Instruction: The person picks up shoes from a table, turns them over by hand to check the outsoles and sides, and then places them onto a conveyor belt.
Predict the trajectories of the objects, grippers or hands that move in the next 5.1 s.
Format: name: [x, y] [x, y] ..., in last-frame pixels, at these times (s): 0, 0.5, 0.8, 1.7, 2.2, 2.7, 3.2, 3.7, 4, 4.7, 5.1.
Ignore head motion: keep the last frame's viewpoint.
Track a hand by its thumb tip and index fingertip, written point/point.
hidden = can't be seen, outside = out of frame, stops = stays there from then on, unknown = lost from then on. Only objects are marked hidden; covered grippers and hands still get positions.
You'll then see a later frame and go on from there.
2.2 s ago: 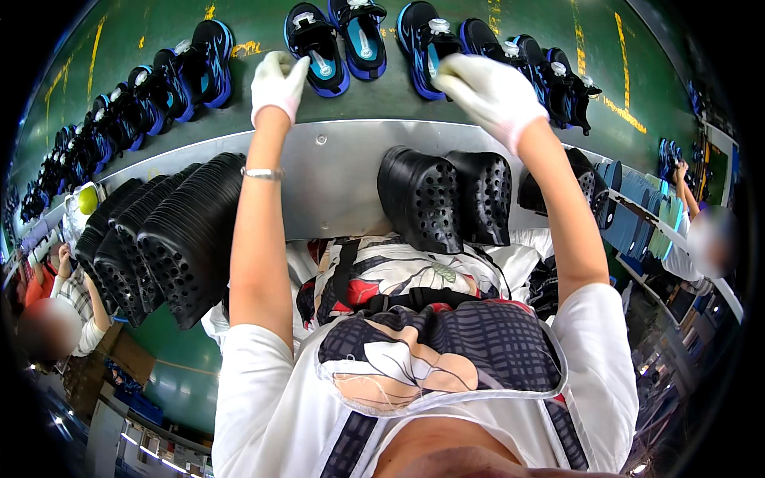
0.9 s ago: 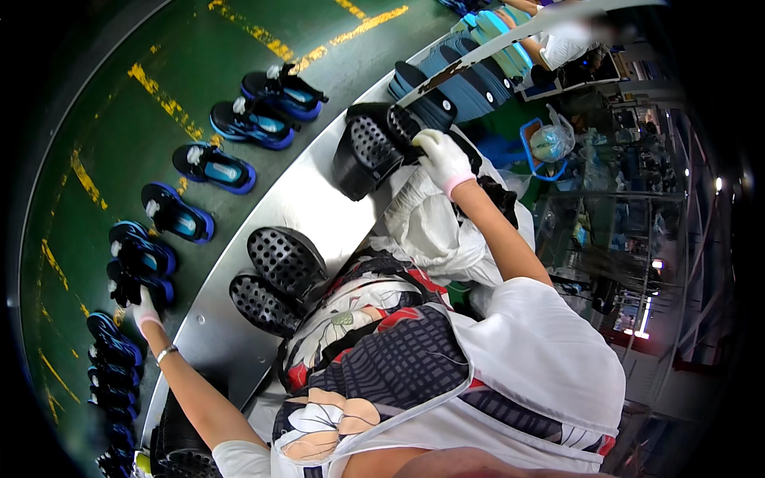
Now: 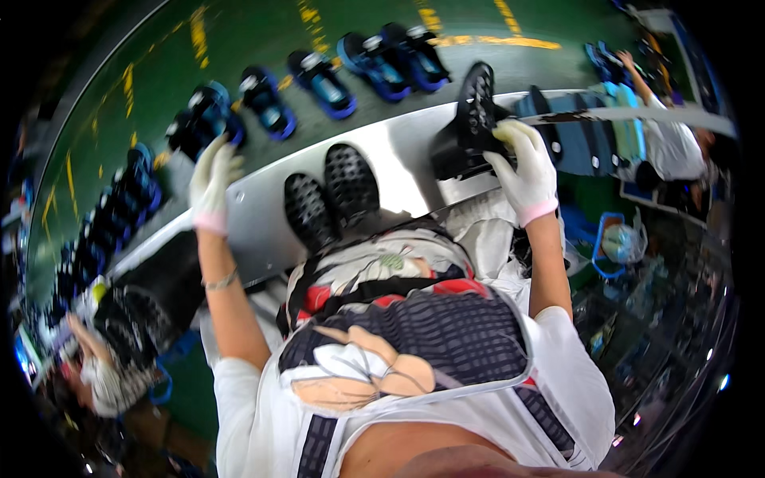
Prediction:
black and blue sneaker: [218, 114] [218, 114] [218, 114] [204, 120] [214, 121] [220, 123] [208, 120] [199, 144] [180, 156] stops
black perforated shoe insert: [477, 105] [231, 165] [229, 165] [223, 138] [220, 126] hidden hidden hidden hidden hidden hidden
black perforated shoe insert: hidden hidden hidden hidden hidden hidden hidden [487, 129] [477, 131] [467, 113] [252, 174]
left hand: [224, 151]/[224, 140] [211, 165]/[246, 140] [227, 160]/[238, 147] [230, 147]/[220, 141] [252, 138]/[246, 135] [254, 139]/[248, 139] [246, 142]/[239, 142] [218, 175]/[208, 164] [233, 178]/[228, 166] [234, 159]/[235, 149] [214, 144]/[245, 132]
right hand: [489, 157]/[495, 135] [269, 185]/[268, 157] [256, 190]/[274, 163] [230, 139]/[256, 131] [223, 127]/[234, 116] [228, 129]/[230, 123] [221, 137]/[228, 127] [497, 119]/[499, 111] [486, 165]/[491, 134] [473, 144]/[484, 109] [279, 194]/[265, 154]

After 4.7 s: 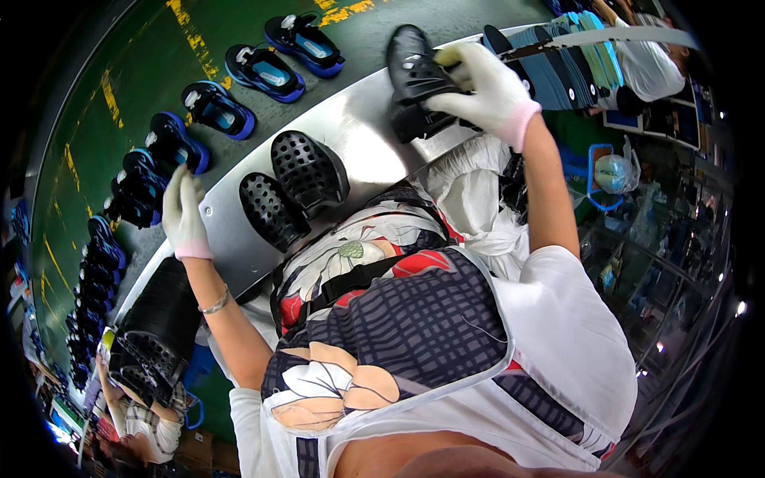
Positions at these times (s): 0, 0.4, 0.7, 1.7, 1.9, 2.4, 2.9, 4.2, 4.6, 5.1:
black and blue sneaker: [177, 143] [177, 143] [177, 143] [165, 141] [167, 143] [162, 146] [154, 148] [138, 197] stops
black perforated shoe insert: [417, 72] [198, 197] [182, 199] [179, 141] hidden hidden hidden hidden hidden hidden
black perforated shoe insert: hidden hidden hidden hidden hidden hidden hidden [475, 93] [459, 59] [183, 202]
left hand: [185, 181]/[185, 168] [154, 179]/[183, 154] [142, 196]/[160, 180] [216, 140]/[213, 142] [216, 144]/[210, 145] [219, 144]/[214, 141] [213, 145]/[208, 144] [193, 196]/[190, 187] [192, 189]/[194, 177] [169, 198]/[185, 172]
right hand: [430, 106]/[437, 63] [227, 212]/[203, 174] [187, 219]/[201, 185] [181, 144]/[187, 130] [183, 142]/[191, 130] [173, 138]/[180, 133] [172, 143]/[176, 135] [487, 124]/[484, 110] [479, 105]/[481, 82] [211, 209]/[203, 180]

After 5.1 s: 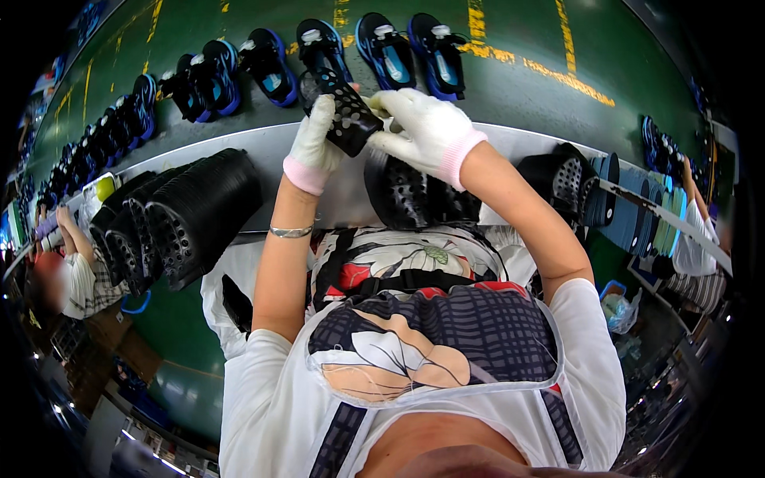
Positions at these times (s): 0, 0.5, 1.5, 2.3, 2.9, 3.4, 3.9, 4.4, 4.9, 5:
black and blue sneaker: [324, 51] [324, 51] [314, 52] [291, 60] [270, 64] stops
black and blue sneaker: [385, 51] [385, 51] [385, 51] [385, 51] [385, 51] [385, 51] [385, 51] [385, 51] [326, 48] [327, 47]
black perforated shoe insert: [342, 112] [317, 88] hidden hidden hidden hidden hidden hidden hidden hidden
black perforated shoe insert: [569, 179] [569, 179] [569, 179] [569, 179] [563, 177] [578, 185] [397, 120] [331, 115] [340, 64] [344, 55]
left hand: [331, 98]/[354, 88] [312, 75]/[326, 74] [348, 90]/[341, 88] [309, 86]/[297, 70] [342, 111]/[339, 92] [337, 116]/[335, 101] [359, 64]/[399, 72] [294, 81]/[322, 80] [357, 92]/[352, 78] [360, 86]/[354, 76]
right hand: [376, 142]/[380, 111] [332, 108]/[358, 102] [321, 71]/[330, 68] [514, 140]/[514, 131] [556, 205]/[571, 183] [563, 211]/[583, 191] [417, 169]/[421, 117] [343, 136]/[370, 122] [362, 69]/[377, 61] [374, 59]/[381, 53]

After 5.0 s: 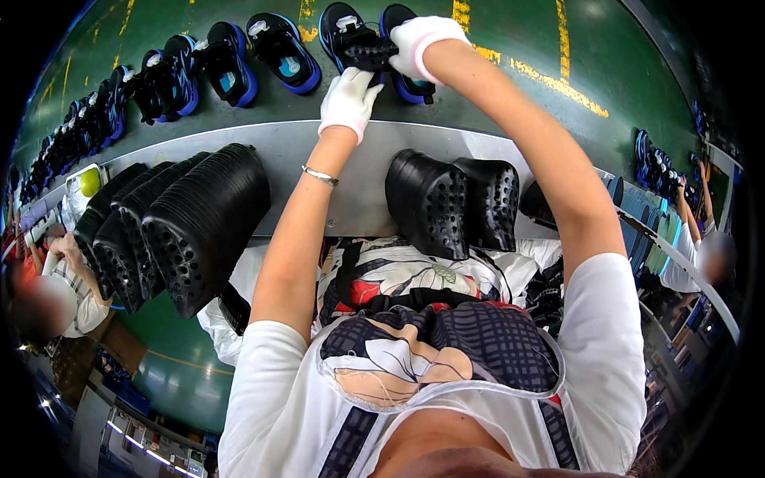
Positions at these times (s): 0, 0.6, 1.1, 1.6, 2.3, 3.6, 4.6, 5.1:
black and blue sneaker: [348, 41] [342, 42] [333, 43] [327, 43] [305, 47] [286, 52] stops
black and blue sneaker: [405, 50] [405, 50] [405, 50] [405, 50] [405, 50] [405, 50] [405, 50] [332, 35]
black perforated shoe insert: hidden hidden hidden hidden hidden [495, 138] [376, 81] [350, 49]
left hand: [378, 87]/[373, 75] [379, 87]/[374, 77] [370, 86]/[361, 82] [371, 87]/[360, 84] [330, 81]/[315, 62] [420, 96]/[430, 86] [345, 88]/[347, 94] [376, 88]/[368, 75]
right hand: [402, 62]/[407, 54] [384, 61]/[405, 51] [359, 62]/[356, 59] [355, 61]/[352, 59] [499, 112]/[498, 104] [517, 194]/[524, 175] [394, 99]/[415, 100] [367, 59]/[386, 56]

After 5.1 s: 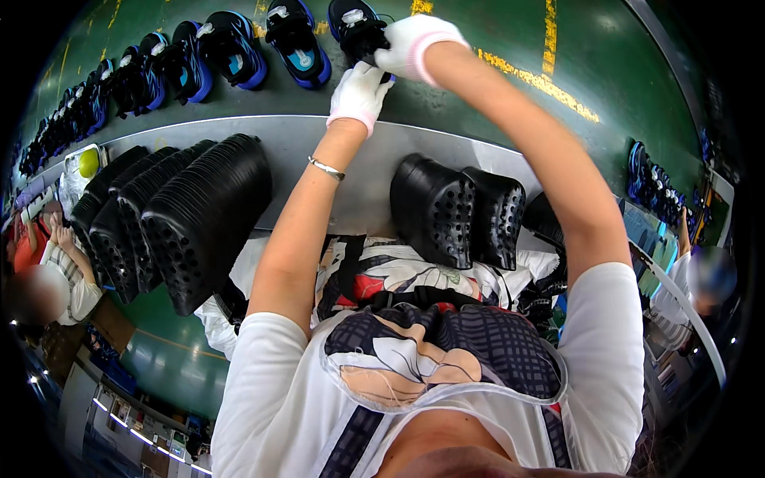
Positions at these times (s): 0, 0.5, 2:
black and blue sneaker: [356, 31] [350, 31] [308, 34]
left hand: [389, 85]/[383, 71] [387, 83]/[375, 79] [318, 60]/[302, 43]
right hand: [386, 57]/[404, 55] [363, 52]/[363, 46] [487, 280]/[489, 276]

